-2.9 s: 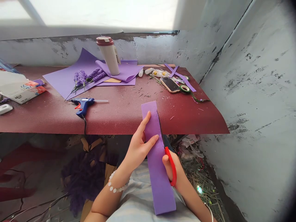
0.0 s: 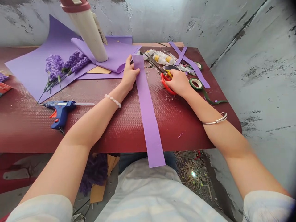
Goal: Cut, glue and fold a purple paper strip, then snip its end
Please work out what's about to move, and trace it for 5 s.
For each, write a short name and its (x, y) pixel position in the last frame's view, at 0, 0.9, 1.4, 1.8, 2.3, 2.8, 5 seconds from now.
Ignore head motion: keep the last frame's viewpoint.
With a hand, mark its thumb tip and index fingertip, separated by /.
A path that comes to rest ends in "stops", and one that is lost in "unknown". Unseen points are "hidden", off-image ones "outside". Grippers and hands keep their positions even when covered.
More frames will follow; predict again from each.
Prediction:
long purple paper strip: (148, 111) (151, 125) (150, 140) (155, 172) (155, 178) (155, 180) (158, 193)
scissors with red and yellow handles: (163, 74) (168, 103) (174, 138) (171, 175) (170, 180) (170, 181) hidden
left hand: (143, 70)/(131, 55) (146, 148)/(169, 139) (150, 136)/(153, 134) (155, 146)/(153, 142) (156, 147)/(150, 145) (153, 145)/(149, 148) (158, 153)/(154, 149)

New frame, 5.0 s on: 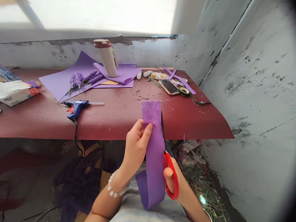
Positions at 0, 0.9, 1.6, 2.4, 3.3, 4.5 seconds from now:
long purple paper strip: (155, 160) (156, 161) (155, 162) (156, 176) (158, 176) (159, 177)
scissors with red and yellow handles: hidden (166, 156) (168, 154) (164, 151) (168, 154) (172, 153)
left hand: (154, 123)/(151, 128) (154, 125)/(153, 129) (154, 125)/(153, 130) (150, 125)/(150, 114) (156, 132)/(153, 111) (156, 133)/(152, 112)

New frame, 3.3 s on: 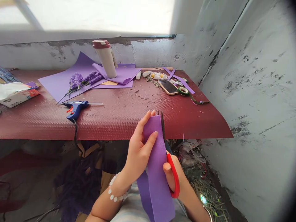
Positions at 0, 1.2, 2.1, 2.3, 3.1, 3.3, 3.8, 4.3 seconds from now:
long purple paper strip: (158, 176) (159, 176) (140, 123) (144, 125) (144, 123) (146, 122) stops
scissors with red and yellow handles: (168, 154) (171, 153) (174, 115) (198, 135) (160, 93) stops
small white glue bottle with yellow label: (147, 73) (147, 73) (147, 73) (147, 73) (147, 73) (147, 73) (147, 73) (152, 62)
left hand: (155, 132)/(152, 111) (156, 133)/(152, 112) (136, 92)/(140, 87) (139, 89)/(142, 83) (141, 88)/(142, 87) (143, 87)/(144, 88) (145, 89)/(148, 87) (145, 88)/(148, 87)
right hand: (164, 163)/(153, 163) (171, 166)/(158, 159) (160, 122)/(164, 126) (181, 135)/(181, 142) (160, 96)/(162, 94) (156, 90)/(159, 91) (148, 74)/(148, 74) (147, 61)/(148, 61)

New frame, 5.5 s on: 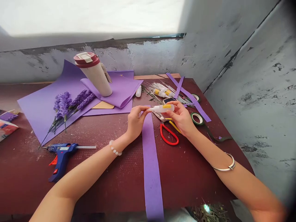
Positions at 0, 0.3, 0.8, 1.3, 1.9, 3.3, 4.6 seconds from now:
small white glue bottle with yellow label: (163, 109) (162, 110) (163, 118) (165, 118) (160, 119) (164, 117) (162, 117)
left hand: (149, 110)/(149, 110) (146, 108)/(150, 109) (148, 116)/(150, 118) (145, 114)/(150, 113) (143, 110)/(146, 111) (145, 109)/(147, 114) (149, 115)/(148, 117)
right hand: (166, 111)/(168, 105) (163, 114)/(168, 109) (164, 115)/(166, 112) (163, 120)/(167, 115) (159, 121)/(165, 118) (166, 114)/(166, 116) (166, 116)/(164, 112)

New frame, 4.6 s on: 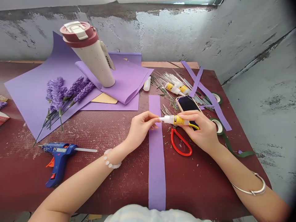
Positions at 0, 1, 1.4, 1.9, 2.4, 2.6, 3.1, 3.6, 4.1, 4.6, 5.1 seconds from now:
long purple paper strip: (156, 150) (156, 150) (156, 150) (156, 150) (156, 150) (156, 150) (156, 150) (156, 150) (156, 150) (155, 159) (155, 160)
small white glue bottle with yellow label: (175, 120) (174, 126) (180, 120) (177, 125) (175, 127) (176, 126) (176, 126) (185, 111) (187, 111) (185, 116) (182, 119)
left hand: (161, 119)/(159, 121) (157, 120)/(152, 126) (163, 114)/(160, 125) (156, 117)/(154, 127) (155, 115)/(153, 124) (156, 115)/(155, 120) (153, 114)/(150, 121) (141, 106)/(145, 117) (172, 155)/(170, 135) (171, 198)/(165, 160) outside/(167, 205)
right hand: (181, 122)/(180, 119) (176, 128)/(172, 122) (179, 124)/(179, 116) (175, 128)/(175, 122) (174, 131)/(174, 127) (176, 130)/(175, 126) (177, 130)/(176, 127) (185, 117)/(185, 117) (187, 115)/(187, 115) (184, 120)/(185, 119) (181, 123)/(184, 123)

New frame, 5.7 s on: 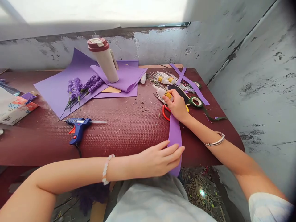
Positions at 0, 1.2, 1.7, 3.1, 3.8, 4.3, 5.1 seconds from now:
long purple paper strip: (175, 137) (154, 142) (154, 142) (152, 138) (153, 135) stops
small white glue bottle with yellow label: (164, 94) (161, 89) (161, 91) (160, 88) (157, 84) (152, 85) (153, 86)
left hand: (172, 164)/(180, 158) (151, 113)/(150, 109) (151, 115)/(150, 109) (145, 104)/(145, 104) (156, 83)/(156, 82) (156, 85)/(157, 84) (158, 85)/(157, 84)
right hand: (162, 94)/(167, 97) (158, 85)/(162, 90) (158, 90)/(162, 94) (155, 91)/(159, 87) (152, 85)/(154, 85) (150, 87)/(149, 87) (153, 87)/(152, 88)

